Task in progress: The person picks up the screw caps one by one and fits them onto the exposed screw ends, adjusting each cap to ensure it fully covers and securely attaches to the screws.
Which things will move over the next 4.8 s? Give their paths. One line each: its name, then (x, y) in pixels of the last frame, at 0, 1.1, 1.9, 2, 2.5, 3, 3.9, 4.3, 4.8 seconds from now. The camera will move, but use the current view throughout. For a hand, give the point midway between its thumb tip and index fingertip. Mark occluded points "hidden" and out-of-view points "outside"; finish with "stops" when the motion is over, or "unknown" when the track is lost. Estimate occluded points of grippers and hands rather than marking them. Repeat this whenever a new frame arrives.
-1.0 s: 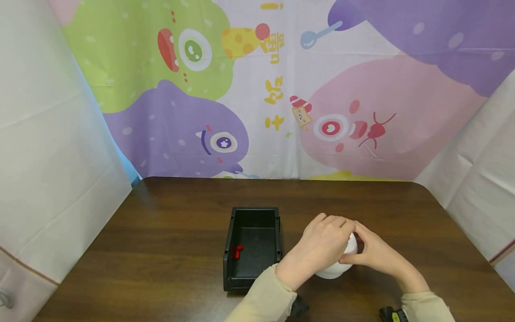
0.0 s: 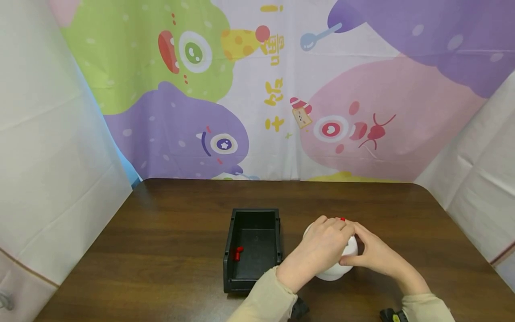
left hand: (340, 237) (340, 237) (334, 229) (332, 229) (320, 229) (298, 228) (264, 220) (254, 225) (252, 231)

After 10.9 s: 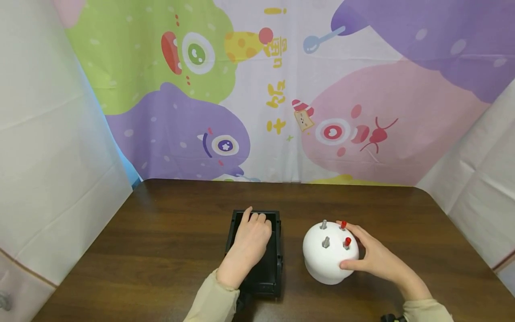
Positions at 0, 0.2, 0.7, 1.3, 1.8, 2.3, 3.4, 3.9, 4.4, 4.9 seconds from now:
left hand: (261, 228) (266, 226) (281, 225) (295, 225) (301, 221) (308, 221) (314, 213) (317, 214) (319, 216) (321, 217)

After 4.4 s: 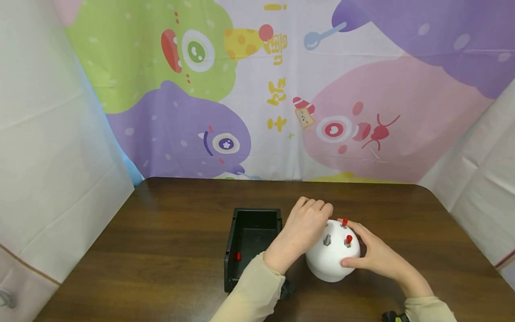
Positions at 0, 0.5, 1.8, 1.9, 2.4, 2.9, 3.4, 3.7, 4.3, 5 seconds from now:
left hand: (320, 214) (322, 215) (320, 218) (321, 218) (321, 218) (322, 217) (308, 218) (299, 222) (273, 225) (252, 234)

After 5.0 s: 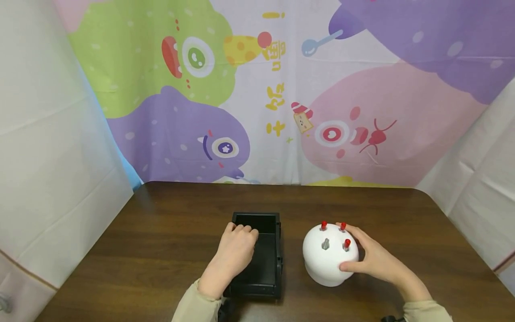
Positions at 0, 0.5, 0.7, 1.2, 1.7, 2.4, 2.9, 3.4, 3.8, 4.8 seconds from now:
left hand: (250, 237) (245, 242) (244, 242) (244, 245) (244, 251) (245, 249) (247, 248) (259, 239) (269, 235) (296, 230)

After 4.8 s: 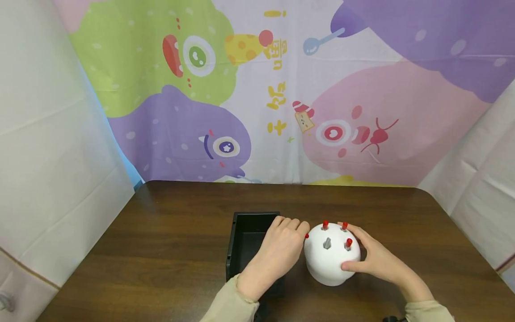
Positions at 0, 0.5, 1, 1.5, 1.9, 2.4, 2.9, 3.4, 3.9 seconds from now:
red screw cap: (307, 236) (319, 236) (323, 238) (327, 238) stops
left hand: (298, 230) (308, 228) (314, 228) (316, 229) (319, 230) (323, 232) (326, 230) (325, 228) (323, 237)

